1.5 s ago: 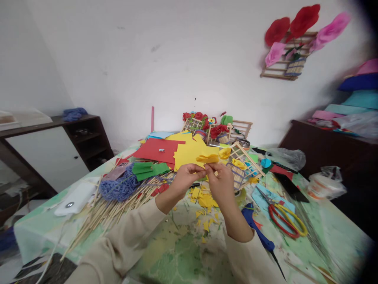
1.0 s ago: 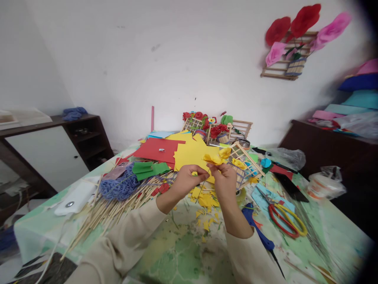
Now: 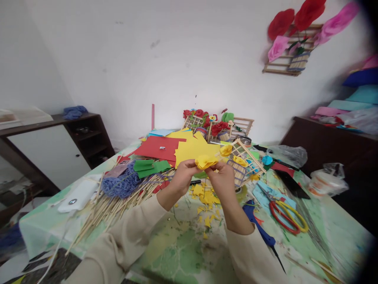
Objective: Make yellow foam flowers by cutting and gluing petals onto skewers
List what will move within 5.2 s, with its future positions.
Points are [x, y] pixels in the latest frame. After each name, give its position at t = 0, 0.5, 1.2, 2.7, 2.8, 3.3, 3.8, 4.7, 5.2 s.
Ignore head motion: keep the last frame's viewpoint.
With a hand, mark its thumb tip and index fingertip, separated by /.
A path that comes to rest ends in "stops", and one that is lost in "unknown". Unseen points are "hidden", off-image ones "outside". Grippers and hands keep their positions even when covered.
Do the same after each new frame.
yellow flower on a thin stem: [206, 163] [204, 163] [199, 158] [199, 155] [200, 155] [206, 152] [216, 149] [200, 150] [199, 152]
left hand: [207, 169]/[208, 163] [206, 171]/[205, 165] [201, 162]/[199, 160] [202, 159]/[201, 159] [201, 158]/[202, 160] [198, 155]/[207, 164] [203, 162]/[200, 169] [202, 161]/[201, 162] [204, 163]/[202, 164]
right hand: [205, 167]/[202, 169] [205, 169]/[204, 173] [200, 169]/[199, 174] [197, 170]/[197, 177] [198, 169]/[197, 177] [201, 168]/[200, 177] [208, 163]/[207, 173] [199, 166]/[197, 171] [204, 166]/[203, 172]

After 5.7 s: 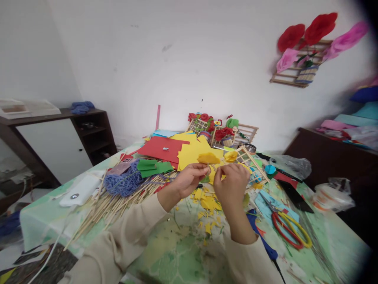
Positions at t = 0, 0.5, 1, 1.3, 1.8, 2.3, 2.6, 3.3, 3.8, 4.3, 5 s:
yellow flower on a thin stem: [209, 159] [206, 154] [206, 155] [206, 155] [206, 154] [205, 156] [207, 156] [215, 152] [223, 157] [225, 159] [224, 155]
left hand: [212, 169]/[209, 172] [209, 166]/[207, 166] [210, 166]/[207, 165] [211, 167]/[207, 166] [210, 166]/[207, 166] [211, 167]/[210, 167] [212, 167]/[211, 167] [220, 177]/[220, 176] [219, 177]/[218, 181] stops
right hand: [220, 169]/[218, 175] [222, 164]/[219, 161] [221, 167]/[217, 164] [217, 170]/[215, 169] [221, 167]/[219, 171] [211, 170]/[209, 175] [210, 169]/[209, 173] [219, 166]/[217, 169] [224, 164]/[222, 168] [231, 165]/[228, 169] [224, 163]/[217, 165]

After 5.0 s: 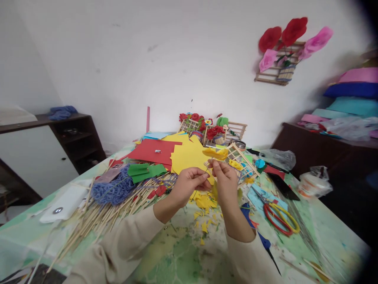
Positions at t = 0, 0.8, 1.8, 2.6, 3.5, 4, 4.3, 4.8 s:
yellow flower on a thin stem: [214, 154] [210, 159] [203, 151] [214, 157] [207, 159] [208, 158] [208, 156] [212, 158]
left hand: [211, 174]/[209, 179] [210, 175]/[208, 181] [204, 169]/[202, 172] [209, 175]/[206, 178] [210, 176]/[205, 178] [208, 173]/[203, 173] [206, 171]/[201, 171] [209, 175]/[202, 174]
right hand: [214, 162]/[209, 164] [211, 167]/[209, 175] [214, 165]/[212, 166] [211, 170]/[212, 171] [208, 165]/[207, 169] [211, 165]/[213, 176] [208, 166]/[204, 166] [206, 167]/[204, 169]

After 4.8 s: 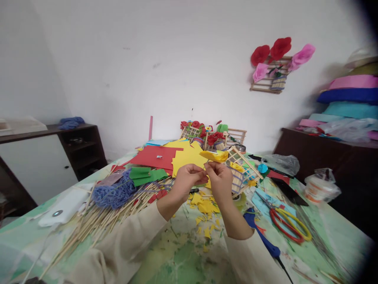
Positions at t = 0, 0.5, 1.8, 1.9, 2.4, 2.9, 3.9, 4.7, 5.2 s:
yellow flower on a thin stem: [212, 156] [210, 159] [202, 149] [198, 145] [195, 147] [196, 144] [204, 167] [201, 164] [197, 165]
left hand: [210, 172]/[203, 173] [209, 172]/[206, 175] [201, 164]/[198, 166] [199, 162]/[196, 163] [201, 164]/[198, 163] [199, 162]/[195, 158] [203, 169]/[204, 168] [201, 169]/[203, 161] [201, 168]/[201, 166]
right hand: [206, 164]/[204, 167] [209, 165]/[208, 175] [220, 164]/[215, 168] [218, 162]/[214, 163] [217, 163]/[218, 175] [201, 169]/[202, 179] [202, 172]/[196, 169] [199, 173]/[192, 171] [198, 175]/[190, 172]

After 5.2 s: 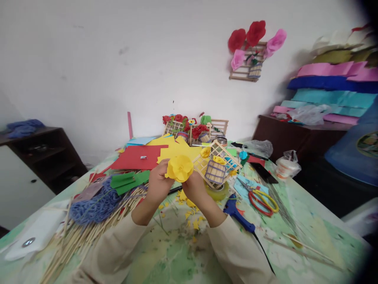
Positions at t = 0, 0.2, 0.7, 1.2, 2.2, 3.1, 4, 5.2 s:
yellow flower on a thin stem: [180, 168] [182, 170] [182, 174] [179, 174] [181, 166] [178, 154] [142, 148] [184, 177]
left hand: [182, 172]/[183, 170] [184, 173]/[182, 175] [183, 171]/[178, 176] [185, 176]/[182, 169] [180, 168]/[180, 164] [174, 166]/[175, 166] [152, 154]/[150, 157] [191, 194]/[189, 195]
right hand: [183, 176]/[175, 174] [181, 178]/[172, 174] [179, 180]/[172, 177] [181, 179]/[173, 176] [181, 175]/[175, 174] [171, 183]/[166, 190] [197, 176]/[192, 178] [187, 211]/[183, 219]

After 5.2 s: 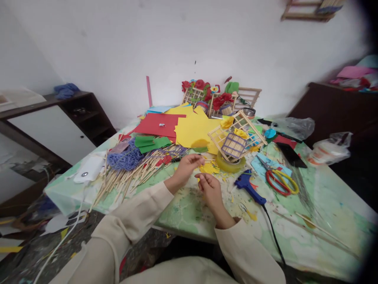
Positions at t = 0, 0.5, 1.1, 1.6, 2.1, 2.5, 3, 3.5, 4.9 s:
yellow flower on a thin stem: [200, 144] [184, 137] [191, 141] [192, 142] [191, 143] [195, 144] [193, 144] [192, 143] [190, 143]
scissors with red and yellow handles: [278, 178] [278, 178] [278, 178] [278, 178] [278, 178] [278, 178] [278, 178] hidden [222, 194]
left hand: [205, 161]/[203, 162] [188, 149]/[186, 150] [191, 150]/[190, 152] [189, 151]/[190, 152] [189, 152]/[189, 149] [209, 171]/[209, 169] [209, 172]/[209, 170] [206, 167]/[204, 167] [206, 170]/[206, 169]
right hand: [200, 176]/[196, 181] [226, 172]/[224, 172] [220, 182]/[218, 186] [216, 183]/[215, 185] [210, 184]/[208, 187] [212, 175]/[210, 179] [246, 170]/[245, 169] unknown

